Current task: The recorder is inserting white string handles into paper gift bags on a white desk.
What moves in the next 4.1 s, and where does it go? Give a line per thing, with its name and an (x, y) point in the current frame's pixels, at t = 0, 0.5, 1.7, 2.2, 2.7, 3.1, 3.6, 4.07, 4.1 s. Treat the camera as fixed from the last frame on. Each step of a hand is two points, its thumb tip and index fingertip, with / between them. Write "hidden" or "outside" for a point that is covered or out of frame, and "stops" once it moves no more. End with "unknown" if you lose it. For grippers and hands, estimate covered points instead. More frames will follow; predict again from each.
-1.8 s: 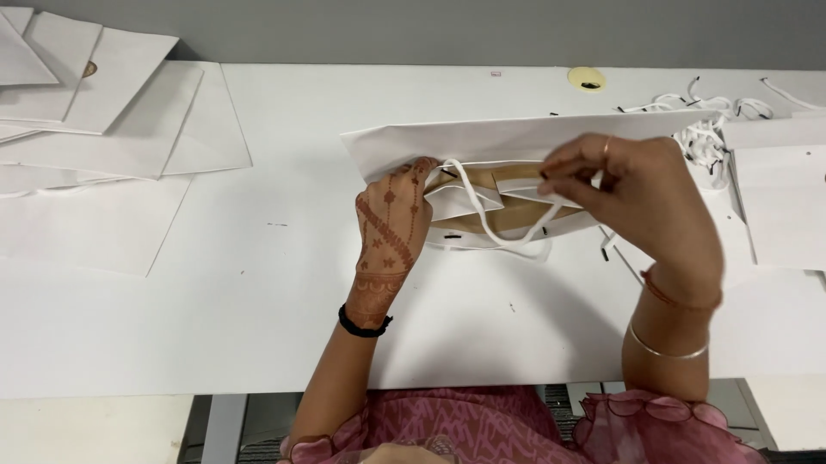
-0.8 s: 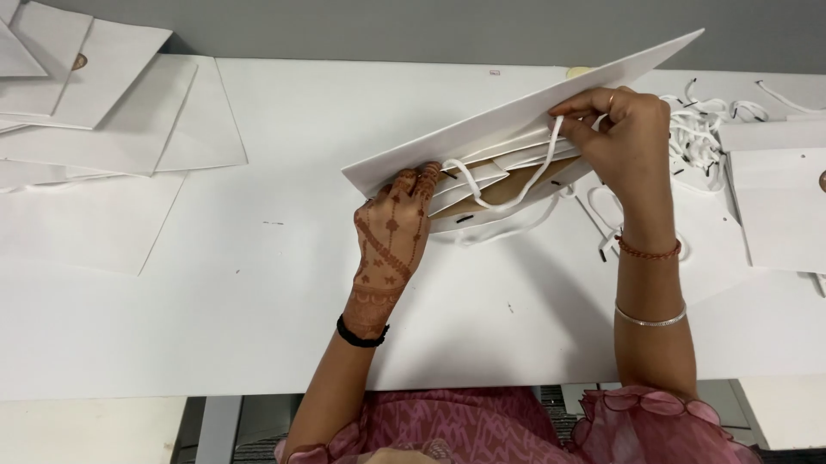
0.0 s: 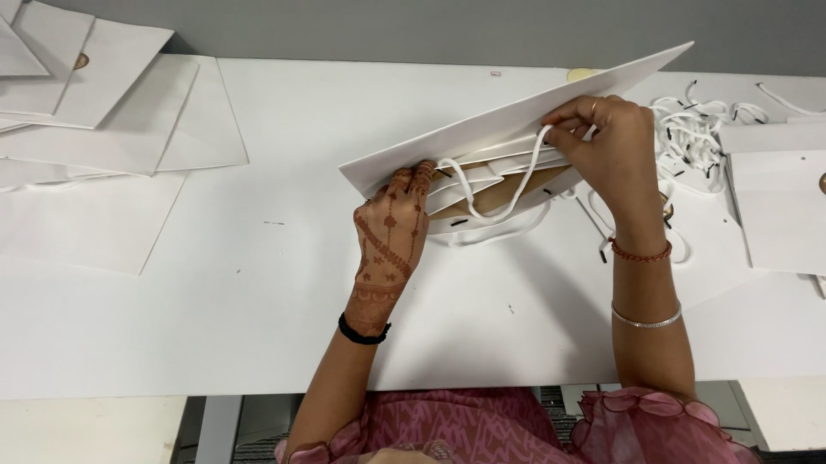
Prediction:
white paper gift bag with round logo: (506, 152) (498, 152) (494, 120) (478, 119) (468, 124) stops
white string handle with black tips: (498, 218) (489, 218) (506, 190) (517, 157) (513, 159) (514, 166) stops
left hand: (411, 194)/(426, 164) (402, 197)/(418, 162) (477, 164)/(492, 131) (507, 142)/(509, 140) (504, 150)/(512, 140) (500, 158)/(514, 142) (504, 160)/(508, 143) (488, 151)/(495, 132) (487, 150)/(495, 130)
right hand: (551, 132)/(550, 119) (542, 157)/(546, 129) (541, 132)/(536, 123) (537, 127)/(537, 118) (531, 121)/(534, 114) (531, 122)/(531, 115) (532, 132)/(529, 128) (528, 142)/(533, 132) (527, 143)/(531, 132)

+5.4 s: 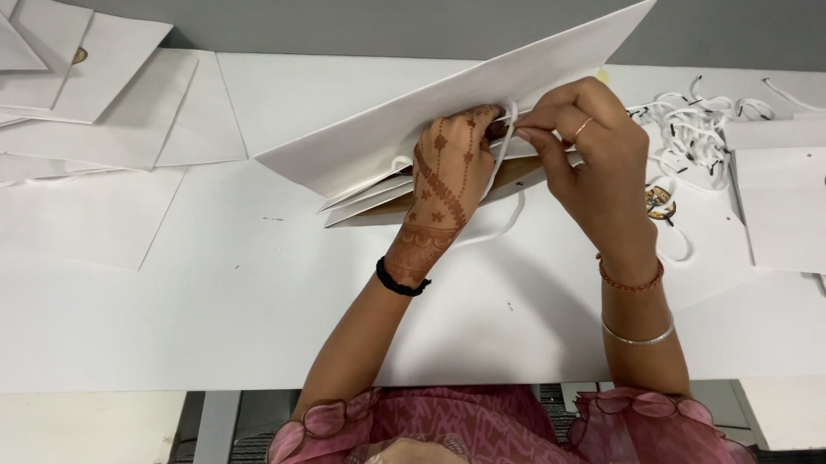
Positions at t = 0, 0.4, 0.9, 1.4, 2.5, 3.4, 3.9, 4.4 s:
white paper gift bag with round logo: (452, 113) (454, 117) (456, 115) (444, 110) (421, 117) (545, 180) (490, 140) (469, 151)
white string handle with black tips: (497, 164) (491, 158) (477, 174) (539, 252) (553, 201) hidden hidden outside
left hand: (479, 134)/(497, 111) (469, 130)/(487, 105) (461, 138)/(485, 94) (438, 115)/(457, 61) (421, 94)/(403, 39) (382, 292)/(360, 142) (360, 184)/(352, 148) (307, 140)/(322, 122)
right hand: (518, 129)/(524, 127) (488, 168)/(492, 168) (483, 175)/(488, 197) (541, 266)/(581, 291) (543, 272)/(539, 188) outside/(582, 4) unknown

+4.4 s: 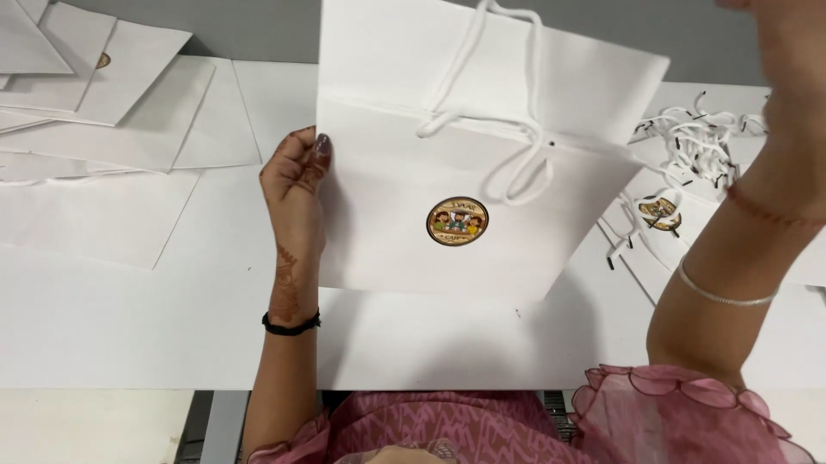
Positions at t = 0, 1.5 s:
white paper gift bag with round logo: (471, 161) outside
left hand: (318, 151)/(332, 135) outside

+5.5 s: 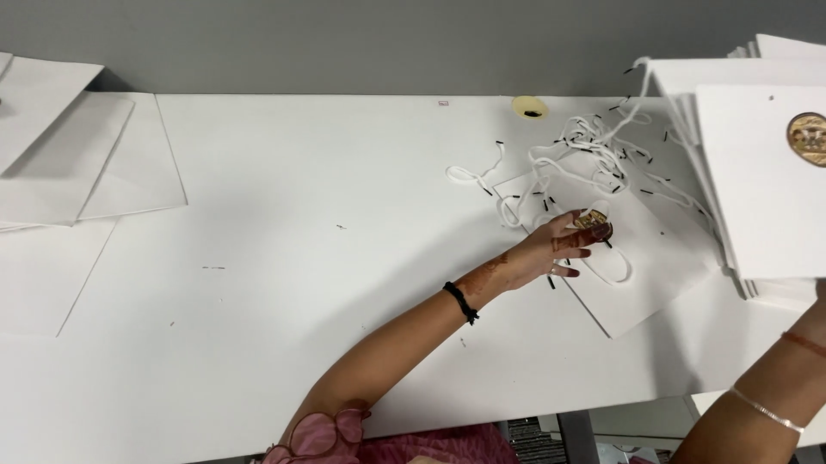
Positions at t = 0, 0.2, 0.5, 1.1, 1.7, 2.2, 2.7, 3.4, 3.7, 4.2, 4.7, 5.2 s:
white paper gift bag with round logo: hidden (716, 227) (623, 263) (648, 248) (680, 242) (649, 170) (346, 121) (368, 291) (380, 302) stops
stack of flat white gift bags: (781, 286) (781, 286) (781, 286) (781, 286) (781, 286) (781, 286) (781, 286) (670, 211) (673, 207) (688, 209) (697, 204) (696, 210)
bunch of white string handles: (587, 161) (587, 161) (587, 161) (587, 161) (587, 161) (587, 161) (587, 161) (587, 161) (587, 161) (587, 161) (567, 117) (571, 118)
left hand: (589, 235)/(582, 210) (584, 228)/(541, 184) (511, 246)/(468, 204) (566, 210)/(582, 213) (533, 226)/(530, 246) (493, 145)/(460, 90) (208, 109)/(183, 77) (300, 207)/(294, 185) (446, 185)/(444, 164) (583, 293)/(586, 246) (470, 183)/(474, 180) (601, 270)/(594, 226)

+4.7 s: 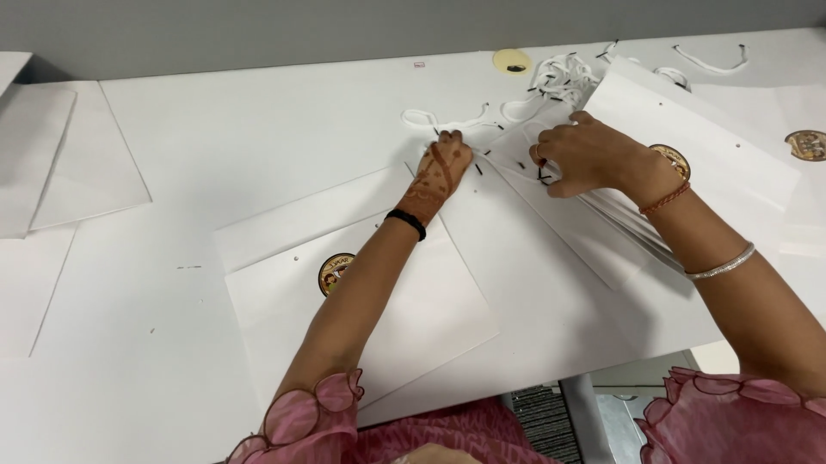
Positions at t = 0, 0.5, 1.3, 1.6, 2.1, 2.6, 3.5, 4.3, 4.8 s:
white paper gift bag with round logo: (351, 296) (351, 296) (351, 296) (351, 296) (351, 296) (351, 296) (351, 296) (359, 324) (355, 337)
stack of flat white gift bags: (684, 170) (684, 176) (646, 192) (653, 201) (635, 221) (602, 252) (643, 237) (621, 247) (621, 247)
bunch of white string handles: (549, 88) (551, 89) (494, 113) (496, 114) (499, 114) (470, 135) (493, 146) (457, 154) (457, 154)
left hand: (454, 164)/(458, 161) (591, 243)/(582, 199) (517, 142)/(499, 151) (514, 153)/(497, 153) (523, 156)/(531, 112) (512, 146)/(524, 117) (471, 134)/(472, 47) (316, 237)/(292, 234) (338, 294)/(317, 281)
right hand: (559, 190)/(547, 166) (559, 191)/(542, 165) (673, 104)/(725, 83) (715, 159)/(774, 150) (706, 155)/(764, 130) (615, 180)/(636, 146) (641, 144)/(654, 105) (491, 169)/(490, 161) (490, 192)/(494, 184)

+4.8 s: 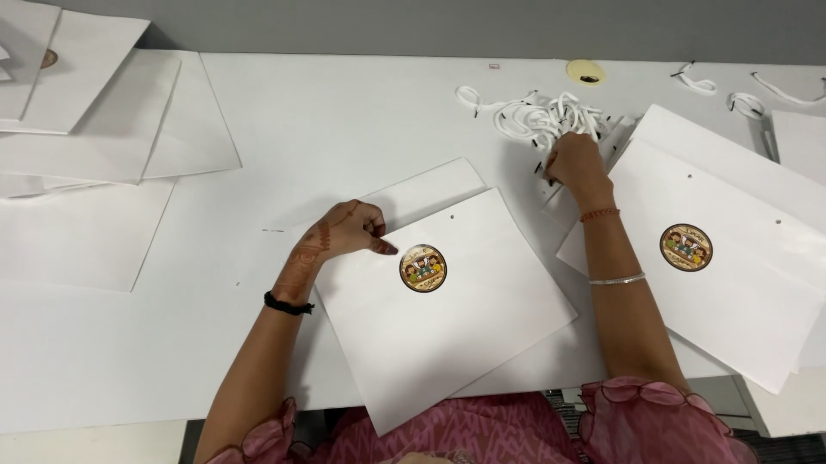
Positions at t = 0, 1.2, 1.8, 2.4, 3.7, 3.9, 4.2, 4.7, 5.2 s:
white paper gift bag with round logo: (432, 290) (409, 214) (401, 209) (412, 214) (434, 219) (433, 228) (431, 234) (386, 226) hidden
white string handle with black tips: hidden (545, 174) (603, 68) (640, 102) (660, 171) (665, 189) (479, 237) (443, 251) (420, 228)
left hand: (395, 257)/(374, 242) (364, 220)/(365, 219) (375, 229)/(369, 215) (388, 221)/(373, 218) (384, 219)/(362, 216) (404, 255)/(376, 243) (402, 242)/(387, 239) (354, 217)/(341, 195) (315, 166)/(340, 137)
right hand: (547, 176)/(552, 167) (536, 184)/(552, 180) (637, 50)/(637, 42) (676, 47)/(672, 50) unknown

